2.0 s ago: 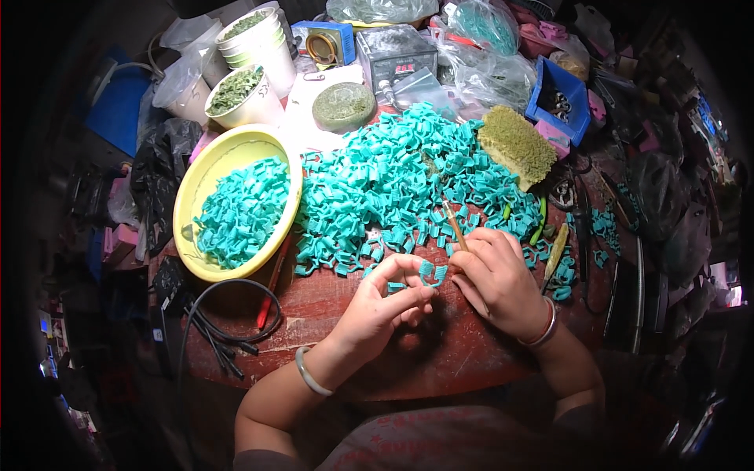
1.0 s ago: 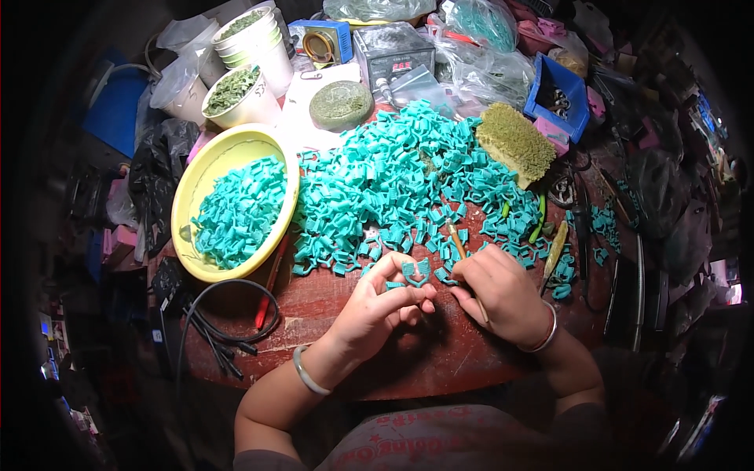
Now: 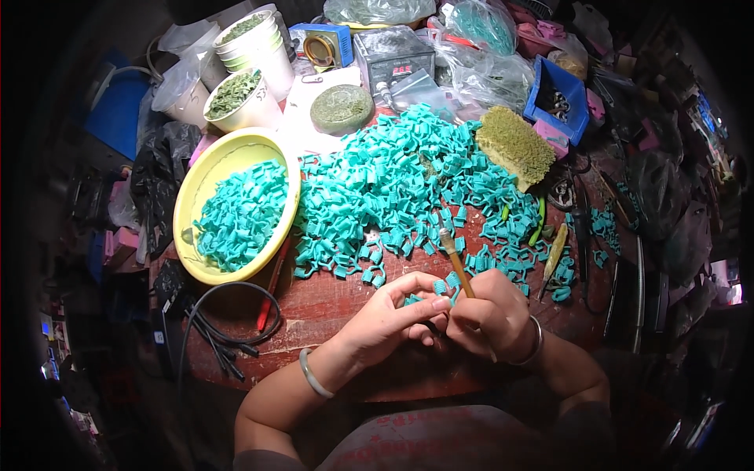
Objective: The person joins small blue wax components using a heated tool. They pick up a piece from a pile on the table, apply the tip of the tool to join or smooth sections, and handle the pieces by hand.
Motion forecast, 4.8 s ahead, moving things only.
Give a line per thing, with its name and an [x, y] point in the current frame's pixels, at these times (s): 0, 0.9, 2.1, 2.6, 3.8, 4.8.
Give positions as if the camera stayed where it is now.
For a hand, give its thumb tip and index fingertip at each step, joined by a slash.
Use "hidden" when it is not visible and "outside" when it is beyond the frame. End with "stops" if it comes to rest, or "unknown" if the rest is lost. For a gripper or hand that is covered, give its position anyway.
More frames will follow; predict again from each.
wooden-handled pen tool: [457, 264] [470, 252] [454, 258] [454, 263] [448, 262] [498, 234]
small turquoise wax piece: [411, 300] [400, 296] [402, 304] [401, 307] [390, 289] [404, 306]
small turquoise wax piece: [445, 287] [428, 284] hidden hidden hidden hidden
small turquoise wax piece: hidden hidden [436, 273] [426, 274] [420, 267] [425, 267]
left hand: [440, 301]/[441, 296] [434, 300]/[427, 289] [417, 280]/[415, 275] stops
right hand: [447, 316]/[454, 308] [458, 278]/[461, 258] [462, 298]/[454, 289] [462, 299]/[455, 297] [444, 289]/[441, 270] [478, 260]/[483, 242]

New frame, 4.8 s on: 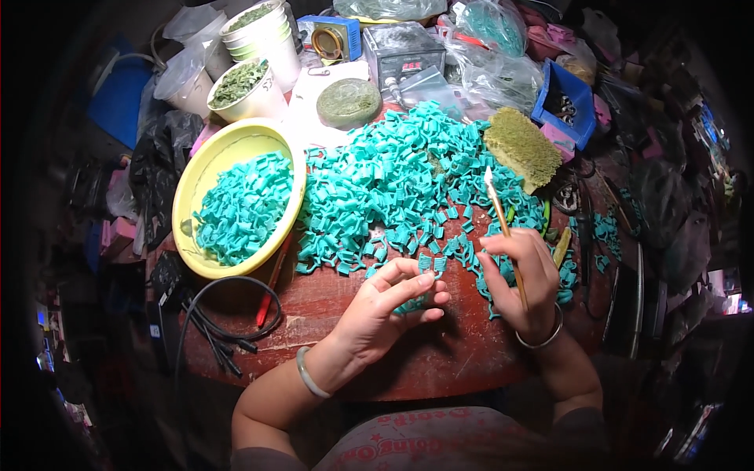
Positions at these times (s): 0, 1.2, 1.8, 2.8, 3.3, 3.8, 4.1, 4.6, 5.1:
wooden-handled pen tool: [507, 235] [471, 255] [483, 261] [474, 258] [476, 261] [496, 256] [498, 249] [491, 252] [482, 261]
small turquoise wax piece: [409, 305] [399, 290] [416, 298] [405, 294] stops
small turquoise wax piece: hidden [466, 274] [457, 289] [441, 285] [442, 284] [441, 282] [439, 281] stops
left hand: [427, 279]/[424, 276] [430, 287]/[423, 271] [446, 309]/[441, 297] [440, 306]/[445, 274] [441, 305]/[447, 270] [440, 304]/[446, 269] [438, 303]/[442, 269] [437, 296]/[436, 272] [437, 296]/[436, 276]
right hand: [485, 261]/[492, 243] [464, 280]/[463, 262] [461, 295]/[471, 275] [467, 299]/[468, 271] [468, 295]/[466, 274] [482, 282]/[484, 263] [483, 281]/[486, 265] [477, 289]/[481, 270] [471, 296]/[470, 279]

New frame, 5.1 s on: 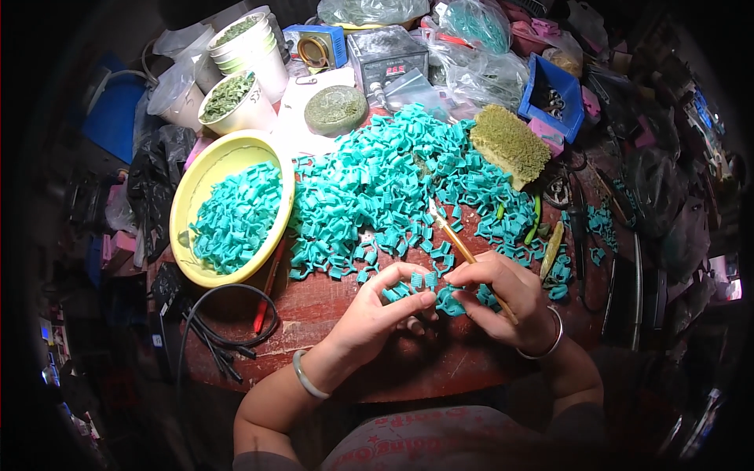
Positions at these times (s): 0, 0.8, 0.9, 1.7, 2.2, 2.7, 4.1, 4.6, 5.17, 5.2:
wooden-handled pen tool: [471, 260] [476, 256] [477, 256] [471, 262] [484, 267] [498, 240] [488, 252] [482, 252] [475, 257] [475, 257]
small turquoise wax piece: [424, 281] [410, 277] [410, 277] [408, 277] [407, 278] [407, 278] hidden hidden hidden hidden
small turquoise wax piece: hidden hidden hidden hidden [470, 294] [468, 283] [452, 293] [444, 279] stops
left hand: [428, 297]/[427, 277] [428, 302]/[419, 268] [429, 302]/[419, 267] [426, 302]/[414, 268] [428, 300]/[415, 270] [426, 299]/[416, 270] [442, 310]/[440, 296] [430, 296]/[423, 279] [425, 292]/[419, 275] [425, 292]/[419, 275]
right hand: [462, 296]/[459, 278] [465, 293]/[471, 270] [468, 294]/[471, 272] [478, 293]/[470, 279] [479, 296]/[477, 283] [479, 282]/[488, 262] [462, 286]/[473, 264] [466, 280]/[464, 263] [459, 292]/[463, 272] [458, 293]/[463, 273]

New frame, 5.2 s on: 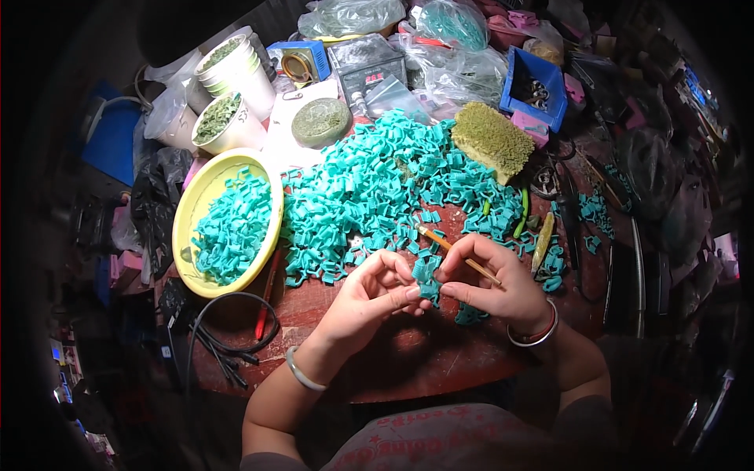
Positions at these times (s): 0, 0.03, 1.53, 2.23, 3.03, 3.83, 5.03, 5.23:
wooden-handled pen tool: [459, 254] [459, 254] [482, 242] [478, 243] [506, 252] [470, 299] [467, 307] [476, 310]
small turquoise wax piece: [426, 277] [426, 277] [411, 259] [409, 276] [413, 269] [411, 284] [413, 280] [416, 279]
left hand: [412, 292]/[406, 276] [412, 291]/[406, 275] [409, 280]/[409, 240] [413, 290]/[412, 263] [413, 286]/[405, 276] [422, 301]/[416, 281] [424, 296]/[416, 274] [424, 298]/[417, 275]
right hand: [445, 289]/[448, 270] [445, 290]/[448, 270] [464, 279]/[473, 263] [460, 280]/[470, 265] [477, 254]/[475, 259] [459, 318]/[460, 288] [457, 319]/[459, 299] [457, 322]/[464, 301]

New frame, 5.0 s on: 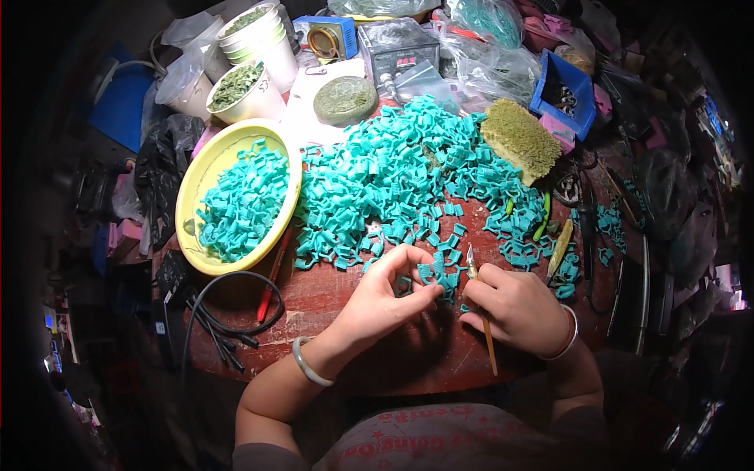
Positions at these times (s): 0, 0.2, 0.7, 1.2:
wooden-handled pen tool: [482, 306] [492, 310] [499, 289] [492, 285]
small turquoise wax piece: [430, 273] [435, 273] [421, 296] [408, 283]
small turquoise wax piece: [465, 309] [465, 304] [447, 286] [429, 265]
left hand: [441, 291]/[434, 267] [441, 294]/[435, 269] [450, 315]/[451, 281] [440, 295]/[434, 257]
right hand: [471, 317]/[476, 298] [470, 321]/[480, 300] [459, 297]/[474, 286] [472, 297]/[483, 267]

